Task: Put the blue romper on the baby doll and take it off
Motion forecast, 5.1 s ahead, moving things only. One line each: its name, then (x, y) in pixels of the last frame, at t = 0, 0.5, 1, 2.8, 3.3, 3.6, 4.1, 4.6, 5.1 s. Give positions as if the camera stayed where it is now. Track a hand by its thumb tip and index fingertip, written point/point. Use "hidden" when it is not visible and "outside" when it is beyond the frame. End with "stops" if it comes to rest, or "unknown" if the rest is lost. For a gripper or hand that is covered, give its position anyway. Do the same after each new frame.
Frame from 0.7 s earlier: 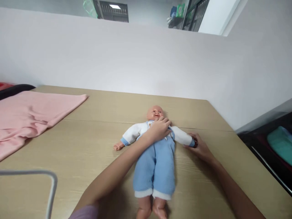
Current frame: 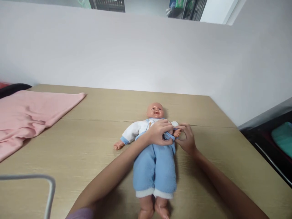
left hand: (171, 140)/(170, 137) (172, 135)/(172, 132) (172, 127)/(173, 124) (167, 121)/(166, 118) (166, 121)/(167, 118) (162, 123)/(166, 119) (161, 124)/(166, 120) (163, 125)/(167, 123) (169, 126)/(168, 123)
right hand: (174, 135)/(175, 129) (174, 136)/(171, 131) (175, 136)/(171, 134) unknown

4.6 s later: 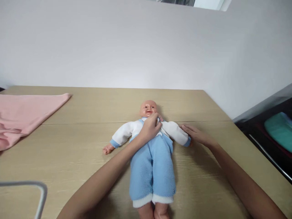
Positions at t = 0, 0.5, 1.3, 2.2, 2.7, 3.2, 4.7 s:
left hand: (158, 124)/(162, 122) (164, 124)/(164, 121) (140, 130)/(144, 132) (136, 136)/(135, 137) (135, 143)/(132, 140) (145, 126)/(144, 124) (171, 129)/(170, 120)
right hand: (182, 127)/(178, 131) (188, 132)/(186, 131) (169, 139)/(171, 142) (173, 134)/(172, 133) (178, 132)/(179, 128) (183, 137)/(185, 127) (173, 141)/(173, 133)

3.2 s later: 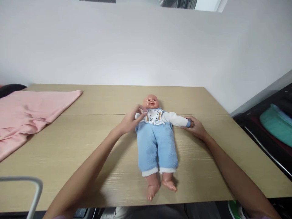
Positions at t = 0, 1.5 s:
left hand: (147, 114)/(147, 113) (170, 118)/(169, 111)
right hand: (181, 127)/(183, 119) (172, 130)/(172, 124)

